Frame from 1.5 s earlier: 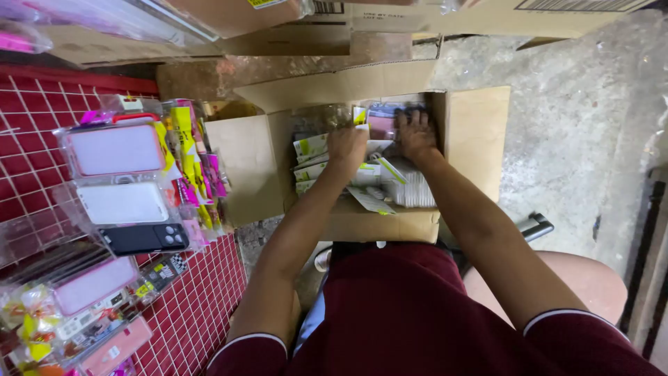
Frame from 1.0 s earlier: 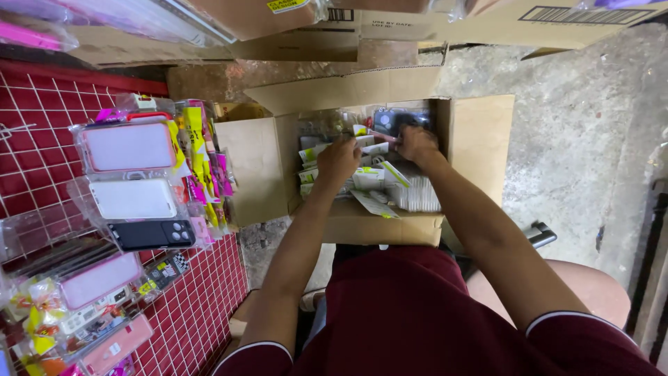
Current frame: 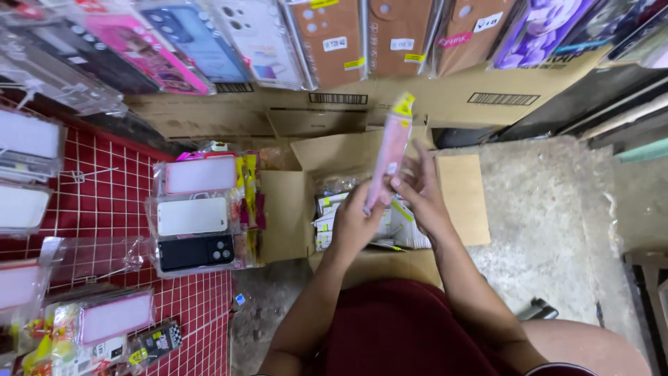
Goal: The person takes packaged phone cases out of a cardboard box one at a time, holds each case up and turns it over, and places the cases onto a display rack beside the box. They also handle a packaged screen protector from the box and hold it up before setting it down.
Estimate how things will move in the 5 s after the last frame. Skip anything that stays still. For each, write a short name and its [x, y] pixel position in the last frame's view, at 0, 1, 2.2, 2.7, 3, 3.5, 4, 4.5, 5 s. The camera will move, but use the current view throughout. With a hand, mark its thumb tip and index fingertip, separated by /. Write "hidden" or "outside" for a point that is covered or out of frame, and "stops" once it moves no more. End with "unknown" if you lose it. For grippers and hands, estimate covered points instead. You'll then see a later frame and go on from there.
pink phone case: [388, 162] [409, 161] [400, 160] [412, 156] [413, 161] [398, 172] [391, 166] [381, 177] [307, 194]
clear sleeve with yellow CASE header: [391, 149] [411, 145] [403, 151] [418, 143] [422, 147] [410, 150] [401, 149] [403, 150] [435, 131]
left hand: [385, 200]/[376, 180] [366, 206]/[363, 202] [375, 236]/[376, 225] [370, 234]/[380, 225] [364, 222]/[375, 217] [355, 207]/[360, 200] [352, 201]/[355, 201] [344, 212]/[345, 209] [270, 222]/[269, 215]
right hand: [395, 182]/[415, 142] [431, 165]/[382, 149] [432, 147]/[386, 135] [452, 158]/[401, 128] [454, 169]/[405, 131] [426, 192]/[373, 148] [412, 192]/[376, 145] [467, 125]/[446, 107] [503, 125]/[476, 103]

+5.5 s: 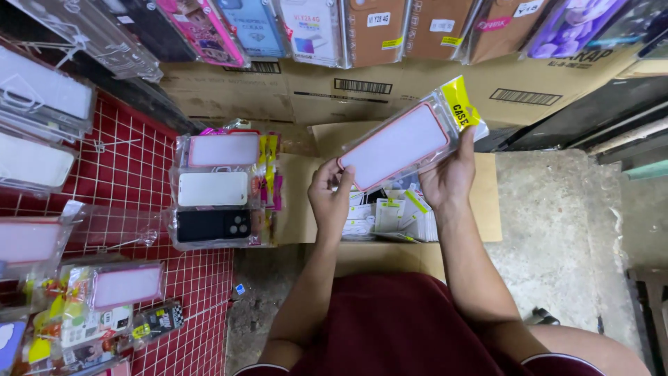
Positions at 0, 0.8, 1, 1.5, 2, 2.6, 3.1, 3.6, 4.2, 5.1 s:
pink phone case: [395, 146] [380, 157] [324, 174] [220, 221] [211, 206] [197, 171] [190, 180] stops
clear sleeve with yellow CASE header: [417, 134] [390, 143] [332, 161] [231, 214] [221, 197] [196, 163] [191, 174] stops
left hand: [351, 169]/[344, 159] [339, 180]/[333, 166] [286, 192]/[280, 181] [185, 220]/[178, 211] [177, 216]/[167, 207] [188, 202]/[170, 200] [167, 211]/[145, 208] [326, 164]/[322, 154] [396, 193]/[395, 172] [380, 184]/[377, 173]
right hand: [475, 128]/[445, 107] [430, 140]/[417, 120] [365, 161]/[361, 144] [259, 226]/[255, 209] [251, 197]/[251, 170] [215, 129]/[206, 114] [226, 127]/[212, 107] [378, 147]/[374, 141] [421, 203]/[425, 189] [426, 200]/[431, 191]

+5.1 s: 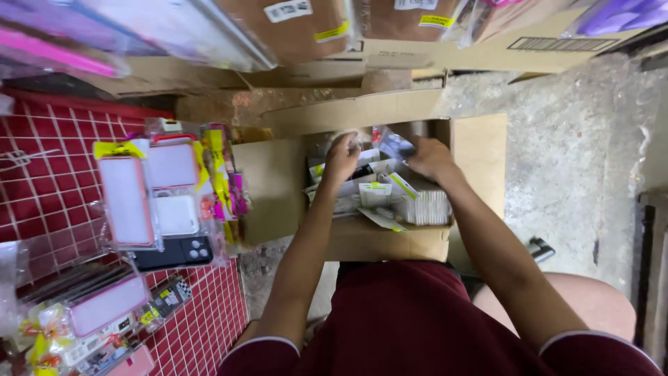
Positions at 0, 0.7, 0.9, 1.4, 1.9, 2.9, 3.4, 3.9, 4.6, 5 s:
blue-gray phone case: [396, 146] [343, 148] [340, 165] [340, 175] [347, 170] [358, 171] [365, 167] [356, 165] [334, 193] [270, 215]
clear plastic bag with pink label: [391, 142] [341, 135] [340, 150] [341, 158] [348, 153] [366, 144] [372, 146] [365, 145] [363, 155] [371, 135]
left hand: [359, 147]/[355, 133] [344, 179]/[342, 158] [334, 197]/[331, 172] [314, 220]/[306, 198] [313, 246]/[306, 243] [329, 221]/[331, 210] [317, 230]/[324, 225] [324, 208]/[326, 200] [300, 221]/[301, 222] [243, 249]/[237, 239]
right hand: [410, 161]/[416, 148] [358, 171]/[369, 130] [346, 170]/[339, 143] [354, 185]/[307, 151] [363, 174]/[317, 141] [409, 170]/[335, 137] [417, 164]/[344, 136] [425, 178]/[342, 132] [385, 139]/[375, 117] [399, 122]/[385, 104]

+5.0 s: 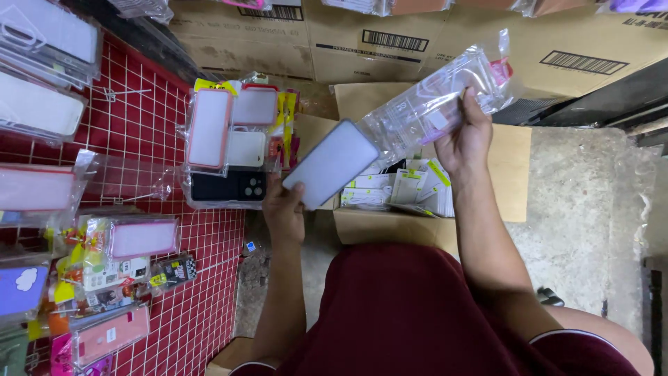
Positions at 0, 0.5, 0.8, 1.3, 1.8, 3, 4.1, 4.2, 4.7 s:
blue-gray phone case: [330, 164] [399, 126] [402, 127] [325, 134] [249, 133] [242, 130] stops
clear plastic bag with pink label: [438, 104] [424, 103] [417, 110] [331, 119] [251, 122] [244, 121] stops
left hand: [302, 186]/[297, 177] [368, 150]/[353, 139] [364, 155]/[330, 128] [303, 165]/[291, 153] [243, 163]/[219, 163] [332, 165]/[326, 153] [381, 194]/[375, 179] [382, 195]/[376, 180] [386, 197]/[378, 181]
right hand: [471, 89]/[460, 74] [452, 107]/[423, 90] [448, 110]/[420, 95] [364, 105]/[362, 82] [272, 95]/[271, 91] [358, 111]/[353, 100] [359, 164]/[363, 134] [356, 170]/[364, 140] [355, 176]/[358, 149]

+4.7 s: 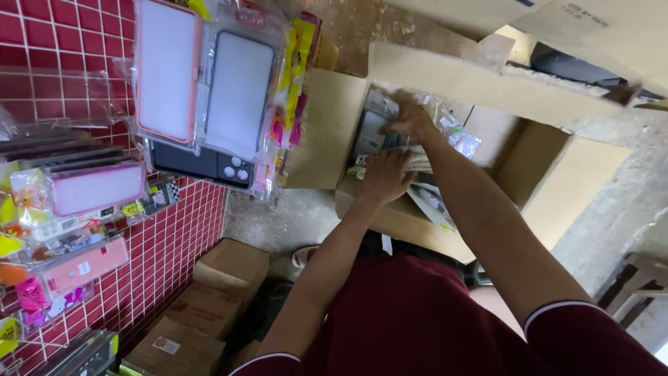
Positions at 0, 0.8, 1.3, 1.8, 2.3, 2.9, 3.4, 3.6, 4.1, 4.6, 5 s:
bunch of packaged blue and teal cases: [376, 125] [412, 111] [421, 142] [408, 150] [399, 139] [398, 140] [401, 140] [407, 142] [410, 198] stops
black-edged phone case: hidden hidden hidden [409, 105] [409, 105] [405, 103] [405, 103] [414, 107] [427, 145] [474, 174] [568, 234]
clear plastic bag with gold label: hidden hidden hidden [410, 99] [410, 99] [405, 97] [405, 96] [413, 98] [431, 132] [488, 156] [601, 220]
left hand: [413, 174]/[408, 151] [405, 169]/[398, 147] [402, 169]/[382, 137] [410, 189]/[396, 139] [396, 172]/[386, 138] [393, 171]/[383, 138] [395, 174]/[385, 140] [399, 183]/[388, 144] [415, 138]/[391, 96] [445, 171]/[437, 119] [438, 226]/[444, 196]
right hand: [381, 133]/[393, 97] [421, 120]/[435, 103] [442, 147]/[441, 131] [412, 114]/[425, 142] [421, 107]/[421, 97] [415, 97]/[409, 88] [424, 107]/[420, 87] [435, 114]/[429, 85] [473, 170]/[476, 135] [485, 137]/[470, 116] [610, 185]/[549, 99]

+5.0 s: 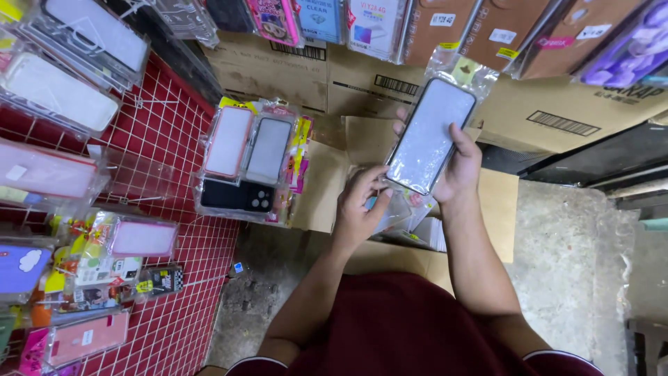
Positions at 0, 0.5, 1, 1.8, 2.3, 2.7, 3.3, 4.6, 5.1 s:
black-edged phone case: [430, 136] [438, 142] [419, 153] [378, 194] [400, 161] [412, 155] [317, 156] [268, 134] [268, 134]
clear plastic bag with gold label: [437, 122] [449, 128] [434, 134] [442, 129] [424, 136] [425, 141] [329, 150] [276, 134] [276, 134]
left hand: [390, 194]/[387, 169] [393, 192]/[387, 181] [378, 196]/[375, 190] [350, 213]/[348, 201] [365, 186]/[362, 171] [382, 176]/[362, 156] [276, 167]/[262, 154] [263, 129]/[258, 115] [386, 199]/[375, 187]
right hand: [455, 127]/[419, 105] [491, 130]/[433, 107] [489, 126]/[439, 102] [455, 124]/[446, 112] [437, 140]/[426, 124] [444, 142]/[428, 127] [370, 155]/[372, 149] [374, 126]/[376, 114] [416, 196]/[412, 188]

